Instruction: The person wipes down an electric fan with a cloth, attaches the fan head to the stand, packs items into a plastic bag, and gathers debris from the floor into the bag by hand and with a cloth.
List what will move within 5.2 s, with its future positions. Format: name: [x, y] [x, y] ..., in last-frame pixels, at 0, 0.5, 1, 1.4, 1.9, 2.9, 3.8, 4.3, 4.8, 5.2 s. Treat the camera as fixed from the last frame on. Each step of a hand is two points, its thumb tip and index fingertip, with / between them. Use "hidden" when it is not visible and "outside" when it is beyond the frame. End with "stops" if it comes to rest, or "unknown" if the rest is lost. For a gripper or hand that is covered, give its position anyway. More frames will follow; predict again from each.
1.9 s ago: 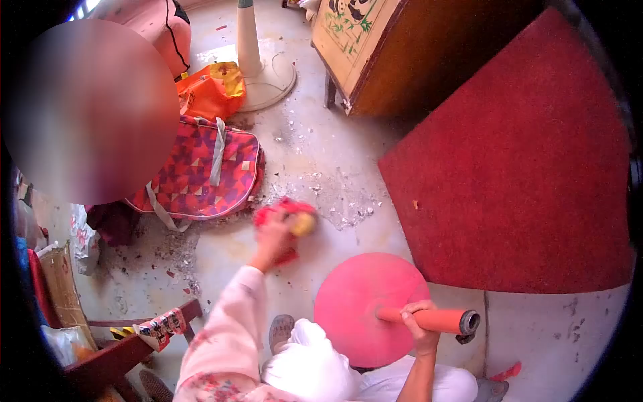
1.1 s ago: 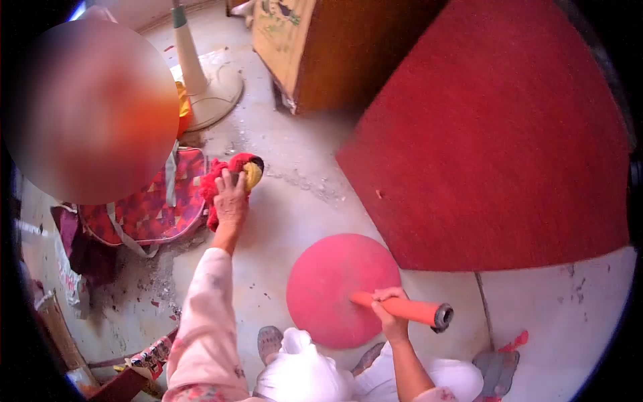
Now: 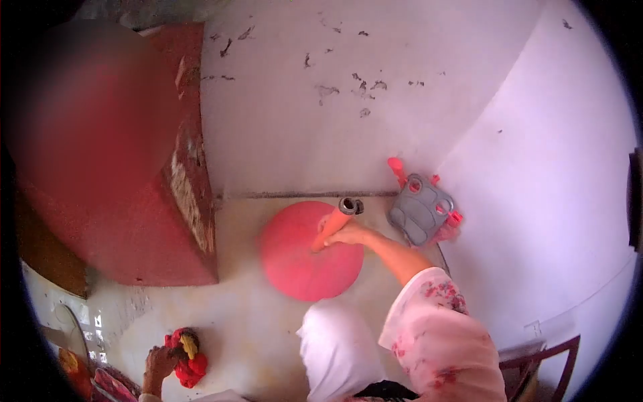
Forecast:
red cloth: [187, 356] [185, 355] [185, 355] [185, 355] [171, 338] [126, 328] [115, 345] [96, 306] [93, 313] [117, 310]
pink fan stand with round base: [315, 248] [359, 214] [359, 217] [330, 224] stops
left hand: [176, 364]/[172, 355] [191, 354]/[181, 344] [165, 350]/[157, 341] [181, 390]/[169, 384] [158, 354]/[169, 346] outside [127, 386]/[117, 383] [133, 356]/[113, 344] [134, 357]/[113, 343] [133, 358]/[120, 350]
right hand: [326, 244]/[324, 232] [369, 200]/[369, 192] [367, 214]/[369, 210] [232, 327]/[216, 320] [179, 337]/[178, 317] [125, 323]/[117, 316] [121, 343]/[112, 326] [100, 301]/[94, 284] [95, 307]/[91, 295] [123, 313]/[123, 299]

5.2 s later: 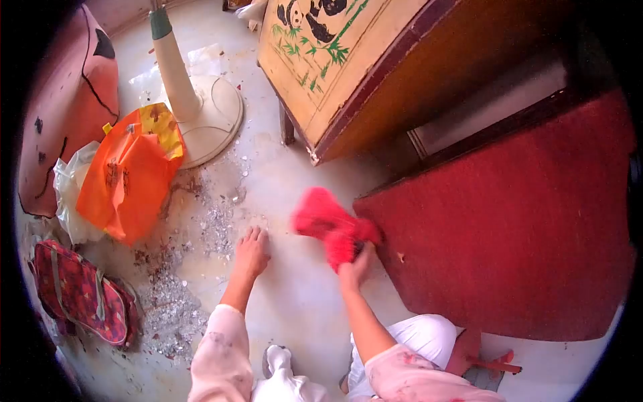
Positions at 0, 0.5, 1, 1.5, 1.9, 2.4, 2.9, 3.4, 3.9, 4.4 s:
red cloth: [332, 226] [308, 264] [229, 322] [179, 310] outside [197, 367] [162, 376] [189, 358] [118, 314] [129, 333]
left hand: [266, 258]/[263, 234] [249, 306]/[235, 294] [234, 338]/[224, 318] [194, 329]/[172, 316] outside [203, 367]/[197, 371] [161, 369]/[161, 379] [190, 349]/[188, 354] [143, 323]/[113, 326] [117, 238]/[107, 248]
right hand: [340, 244]/[356, 235] [315, 268]/[323, 253] [242, 362]/[227, 330] [266, 328]/[259, 315] [267, 340]/[262, 331] [260, 345]/[252, 339] [249, 343]/[242, 338] [244, 332]/[240, 327] [275, 270]/[270, 258] [303, 285]/[298, 274]

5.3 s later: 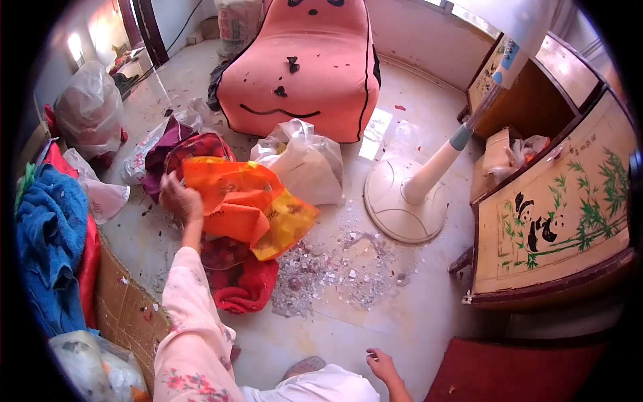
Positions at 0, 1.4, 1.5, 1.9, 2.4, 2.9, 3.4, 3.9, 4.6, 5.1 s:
orange and yellow tote bag: [246, 204] [237, 222] stops
white pedestal fan with plastic cover: [454, 147] [454, 147] [454, 147] [454, 147] [454, 147] [454, 147] [424, 130] [503, 72] [617, 263] hidden
left hand: [181, 183]/[172, 171] [369, 182]/[370, 182] [426, 206]/[419, 207] [465, 304]/[453, 308] outside/[376, 376] unknown
right hand: [367, 358]/[369, 350] [386, 348]/[387, 339] [400, 351]/[400, 341] [413, 393]/[412, 383] [537, 316]/[517, 303] [544, 86]/[525, 84] [512, 64]/[495, 60] [575, 33]/[557, 21] unknown

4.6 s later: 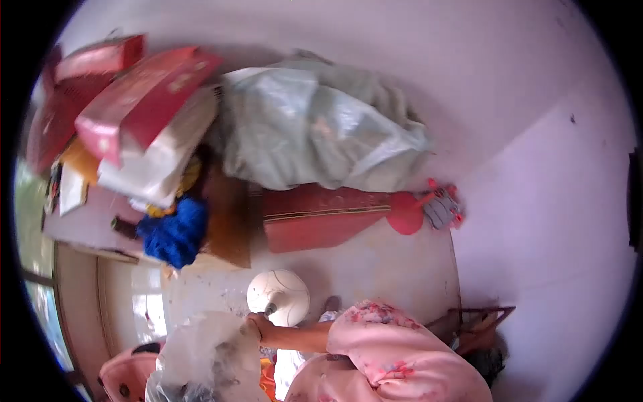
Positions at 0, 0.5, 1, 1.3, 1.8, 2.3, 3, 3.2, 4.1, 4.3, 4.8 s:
white pedestal fan with plastic cover: [246, 327] [338, 295] [418, 250] [431, 220] [428, 188] [439, 165] [456, 151] [461, 153] [474, 191] [474, 191] hidden
left hand: [164, 368]/[152, 348] [305, 290]/[289, 266] [459, 267]/[443, 239] [456, 228]/[451, 211] [450, 205]/[445, 196] [457, 176]/[454, 170] [447, 140]/[442, 128] [454, 156]/[448, 142] [394, 331]/[394, 331] [376, 338]/[378, 336] [232, 302]/[242, 305]
right hand: [244, 316]/[245, 323] [359, 275]/[359, 278] [424, 237]/[423, 239] [424, 211]/[423, 213] [412, 179]/[410, 181] [410, 175]/[409, 176] [423, 173]/[421, 170] [425, 176]/[423, 171] [381, 282]/[372, 279] [350, 300]/[339, 299] [166, 76]/[158, 82]

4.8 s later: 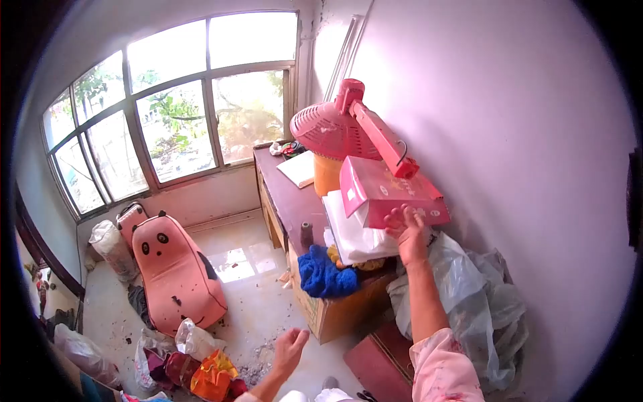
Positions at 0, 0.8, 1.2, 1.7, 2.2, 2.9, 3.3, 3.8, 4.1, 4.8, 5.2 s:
pink fan head with column: [347, 123] [352, 126] [359, 100] [240, 118] [202, 257] [249, 318] [259, 322] [256, 334] [244, 330] [226, 329] [223, 328]
dark blue knitted cloth: [323, 273] [323, 273] [323, 273] [323, 273] [314, 257] [315, 261] [312, 276] [268, 283] [212, 308] [244, 321] [248, 314]
left hand: [306, 332]/[305, 340] [358, 109]/[372, 116] [346, 96]/[359, 97] [249, 153]/[247, 131] [208, 310]/[205, 292] [238, 359]/[239, 345] [242, 366]/[245, 351] [231, 388]/[236, 367] [229, 384]/[231, 365] [215, 383]/[213, 361] [213, 375]/[214, 357]
right hand: [409, 210]/[403, 207] [392, 163]/[388, 160] [369, 171]/[378, 161] [290, 266]/[287, 234] [326, 260]/[321, 248] [325, 272]/[319, 260] [325, 273]/[320, 258] [283, 278]/[277, 267] [226, 332]/[213, 330] [257, 322]/[249, 316] [251, 332]/[246, 322]

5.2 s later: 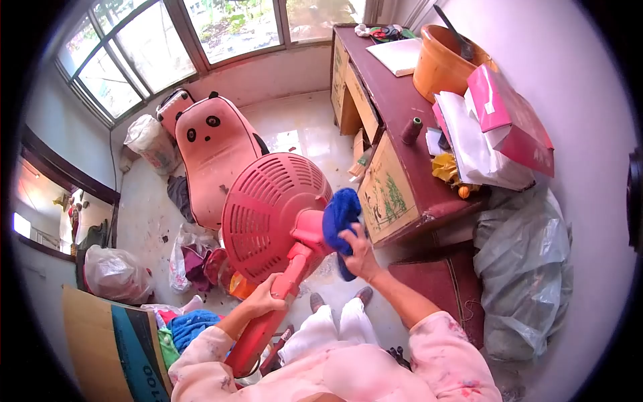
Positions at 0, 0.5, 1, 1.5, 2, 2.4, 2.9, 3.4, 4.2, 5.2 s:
pink fan head with column: [291, 231] [278, 205] [268, 197] [243, 207] [237, 202] [239, 209] [253, 192] [260, 193] [257, 210] [279, 236]
dark blue knitted cloth: [342, 223] [306, 233] [257, 255] [303, 218] [274, 262] [311, 273] [322, 189] [335, 209] [338, 227] [330, 181]
left hand: [288, 305]/[287, 277] [286, 262]/[285, 238] [265, 235]/[278, 223] [252, 225]/[256, 213] [240, 208]/[252, 204] [234, 207]/[251, 204] [231, 257]/[253, 245] [267, 312]/[261, 266] [275, 288]/[254, 274] [259, 284]/[255, 276]
right hand: [346, 248]/[342, 236] [315, 259]/[305, 247] [292, 290]/[271, 279] [307, 231]/[293, 217] [290, 297]/[280, 280] [322, 281]/[318, 264] [315, 232]/[316, 212] [352, 197]/[334, 193] [347, 225]/[348, 213] [326, 200]/[319, 188]

